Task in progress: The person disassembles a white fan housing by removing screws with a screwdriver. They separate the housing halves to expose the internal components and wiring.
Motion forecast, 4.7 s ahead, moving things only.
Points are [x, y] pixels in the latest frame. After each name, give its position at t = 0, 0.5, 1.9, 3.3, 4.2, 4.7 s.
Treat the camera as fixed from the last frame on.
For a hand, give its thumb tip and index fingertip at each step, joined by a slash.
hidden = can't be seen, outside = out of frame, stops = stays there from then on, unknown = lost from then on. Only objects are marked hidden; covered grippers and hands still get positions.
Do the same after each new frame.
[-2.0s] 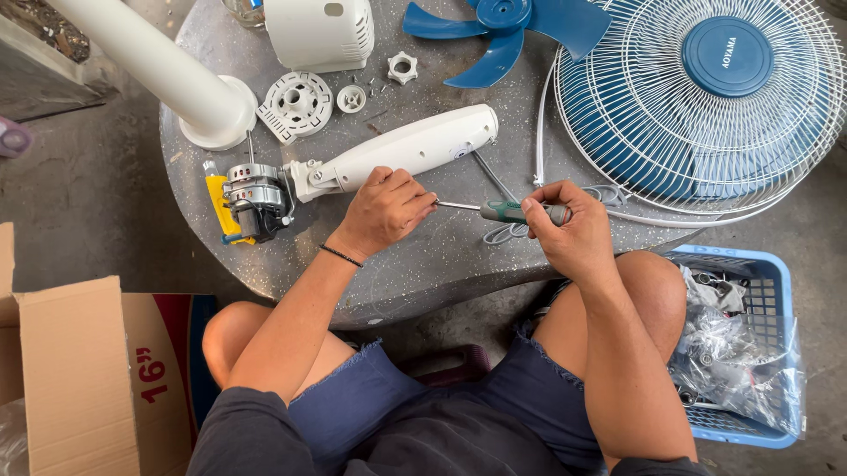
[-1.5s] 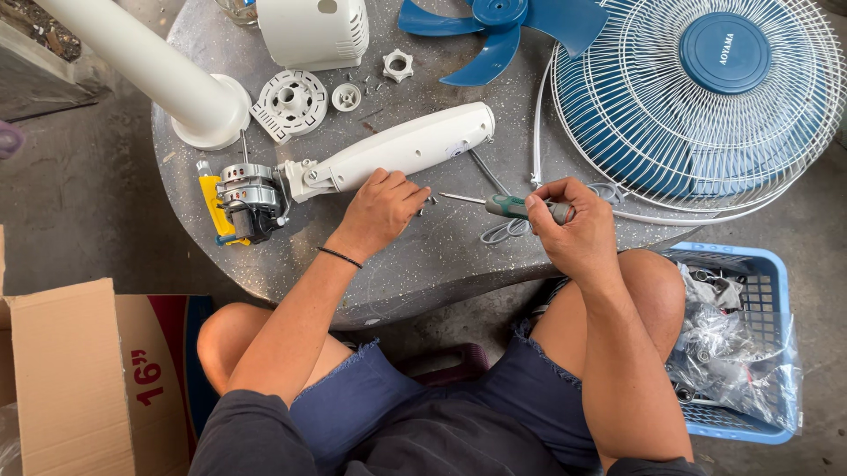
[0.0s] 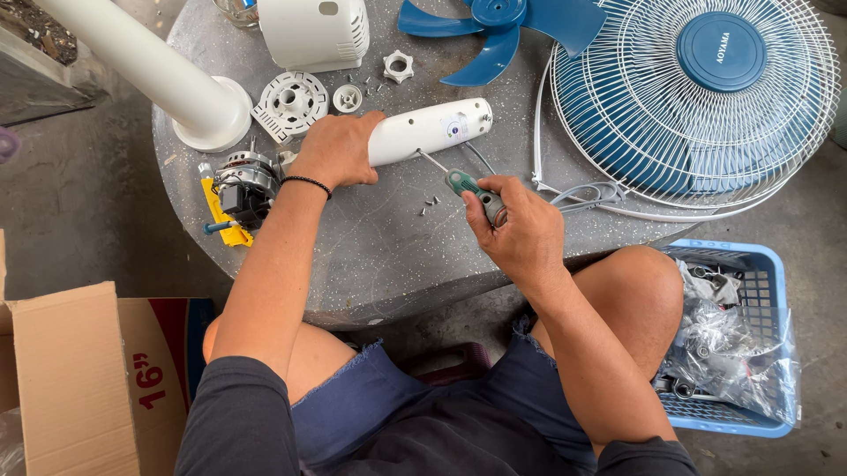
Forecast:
green and grey screwdriver: [466, 186] [438, 165] hidden [426, 161] [427, 166] [431, 159]
right hand: [464, 195]/[484, 187] [421, 167]/[459, 180] [445, 174]/[445, 170] [436, 179]/[441, 165] [443, 183]/[438, 165] [420, 182]/[458, 179]

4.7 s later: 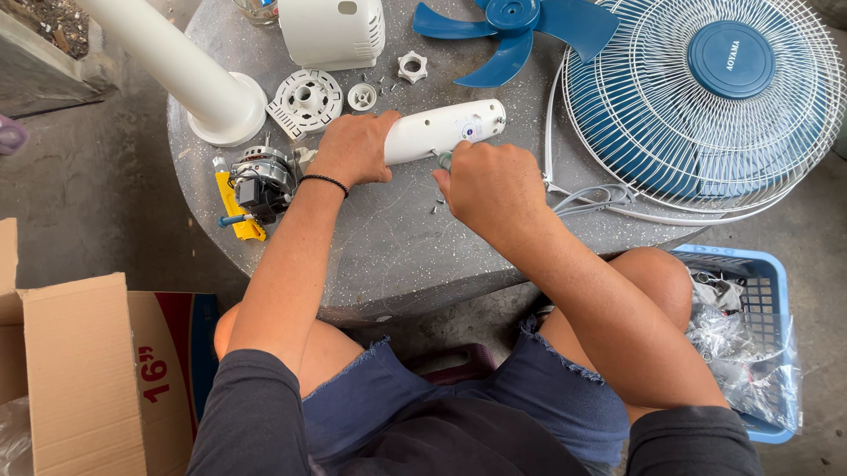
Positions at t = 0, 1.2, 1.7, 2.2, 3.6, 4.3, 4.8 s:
green and grey screwdriver: [446, 160] hidden hidden [466, 169] [468, 162] [474, 162] [479, 163]
white fan housing with motor: [408, 138] [344, 151] [346, 148] [434, 136] [428, 137] stops
left hand: [385, 177]/[395, 124] [408, 167]/[407, 154] [406, 167]/[408, 154] [400, 170]/[420, 128] [401, 174]/[409, 129] stops

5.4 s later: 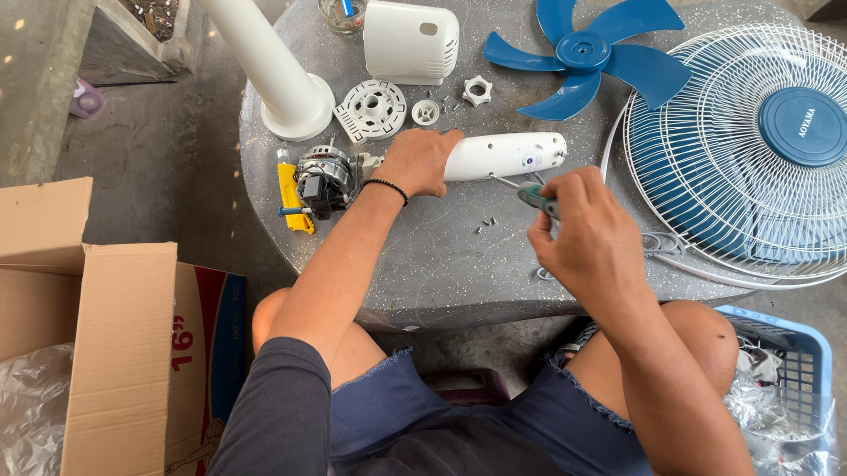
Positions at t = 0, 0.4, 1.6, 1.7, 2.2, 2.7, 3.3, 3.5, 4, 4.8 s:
green and grey screwdriver: [535, 197] [564, 220] [586, 224] [585, 224] [566, 221] [463, 216] [421, 216] [418, 224] [419, 222] [424, 209]
small metal screw: [492, 175] [501, 206] [493, 215] [493, 215] [488, 216] hidden hidden hidden hidden hidden
left hand: [438, 191]/[455, 143] [442, 191]/[457, 136] [483, 218]/[478, 212] [483, 219]/[478, 211] [404, 204]/[409, 148] [419, 197]/[417, 153] stops
right hand: [542, 213]/[555, 196] [569, 230]/[591, 212] [600, 230]/[617, 217] [601, 231]/[617, 218] [592, 217]/[595, 215] [460, 238]/[478, 216] [405, 223]/[438, 235] [406, 236]/[434, 226] [410, 235]/[434, 220] [425, 235]/[438, 213]

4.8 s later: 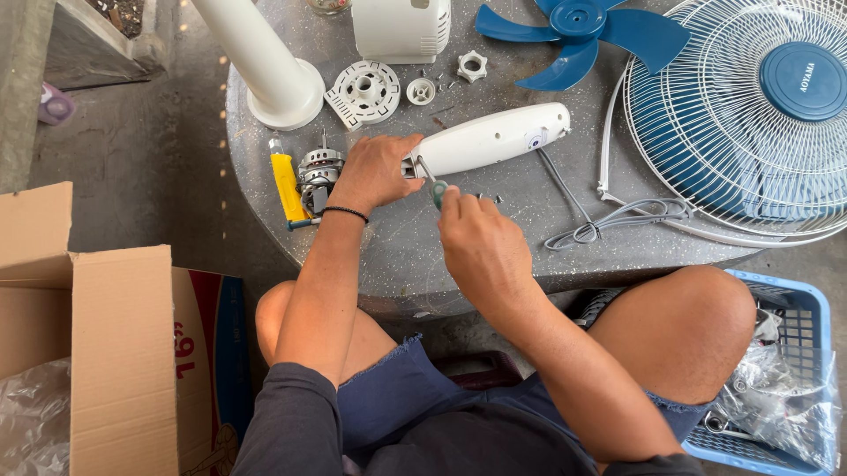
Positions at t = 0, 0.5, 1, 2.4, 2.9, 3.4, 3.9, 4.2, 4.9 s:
right hand: [443, 219]/[454, 196] [435, 208]/[478, 222] [420, 227]/[457, 203] [426, 232]/[463, 220] [429, 232]/[451, 206] [445, 234]/[438, 208] [439, 224]/[444, 202] [426, 225]/[473, 231] [430, 223]/[468, 233]

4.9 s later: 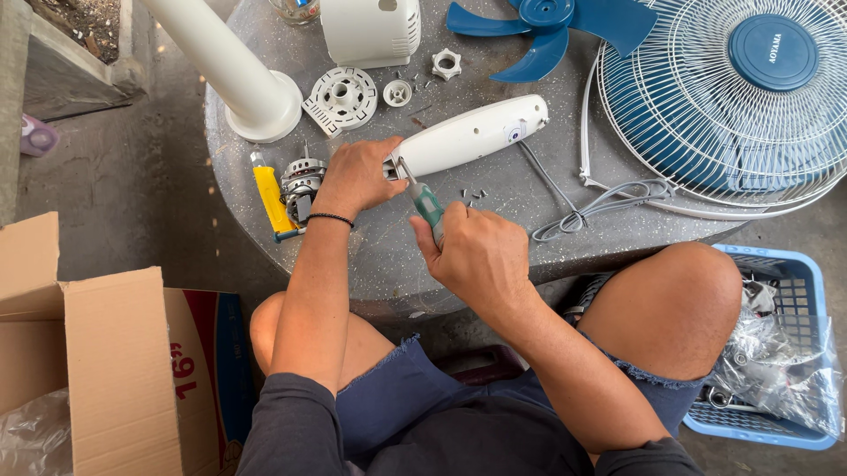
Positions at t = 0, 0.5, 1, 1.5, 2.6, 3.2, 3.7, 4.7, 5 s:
green and grey screwdriver: [427, 205] [430, 202] [426, 208] [423, 203] [430, 205] [436, 207] [503, 221] [566, 221] [572, 219]
small metal screw: hidden hidden hidden hidden hidden [401, 163] [446, 182] [480, 190] [482, 190]
left hand: [404, 185]/[401, 141] [405, 187]/[402, 142] [402, 186]/[400, 141] [401, 184]/[398, 139] [400, 186]/[396, 139] [402, 188]/[399, 142] [404, 190]/[399, 140] [473, 207]/[474, 191] [462, 207]/[461, 189]
right hand: [413, 225]/[452, 232] [408, 225]/[446, 193] [403, 236]/[447, 225] [405, 236]/[440, 217] [419, 229]/[437, 193] [429, 221]/[449, 203] [504, 227]/[519, 215] [583, 224]/[587, 218] [592, 224]/[595, 216]

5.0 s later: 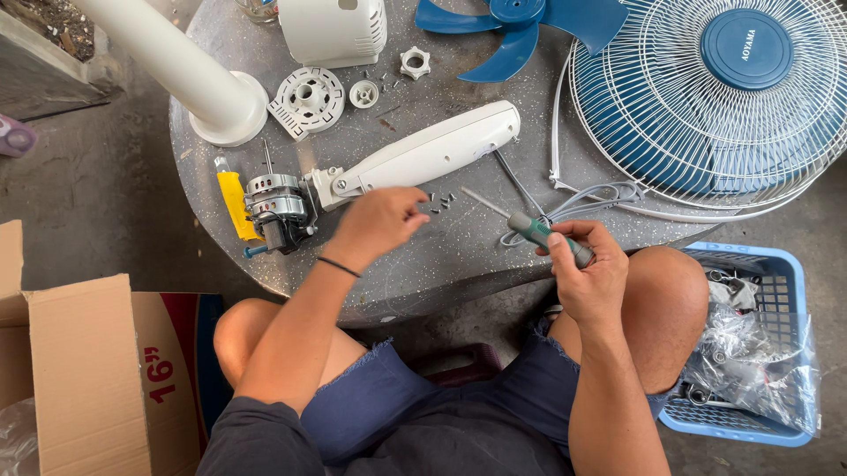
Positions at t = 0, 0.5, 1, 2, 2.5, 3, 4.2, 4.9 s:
green and grey screwdriver: [533, 231] [505, 240] [442, 252] [384, 233] [365, 228] [369, 230] [358, 225] [373, 228]
white fan housing with motor: [420, 157] [412, 163] [405, 157] [403, 149] stops
left hand: [424, 217]/[424, 199] [348, 212]/[349, 175] [340, 208]/[348, 161] [344, 197]/[347, 147] stops
right hand: [554, 238]/[557, 228] [516, 260]/[524, 236] [450, 271]/[462, 248] [371, 244]/[412, 254] [372, 257]/[381, 242] [351, 247]/[387, 252] [357, 255]/[370, 236] [352, 253]/[388, 230]

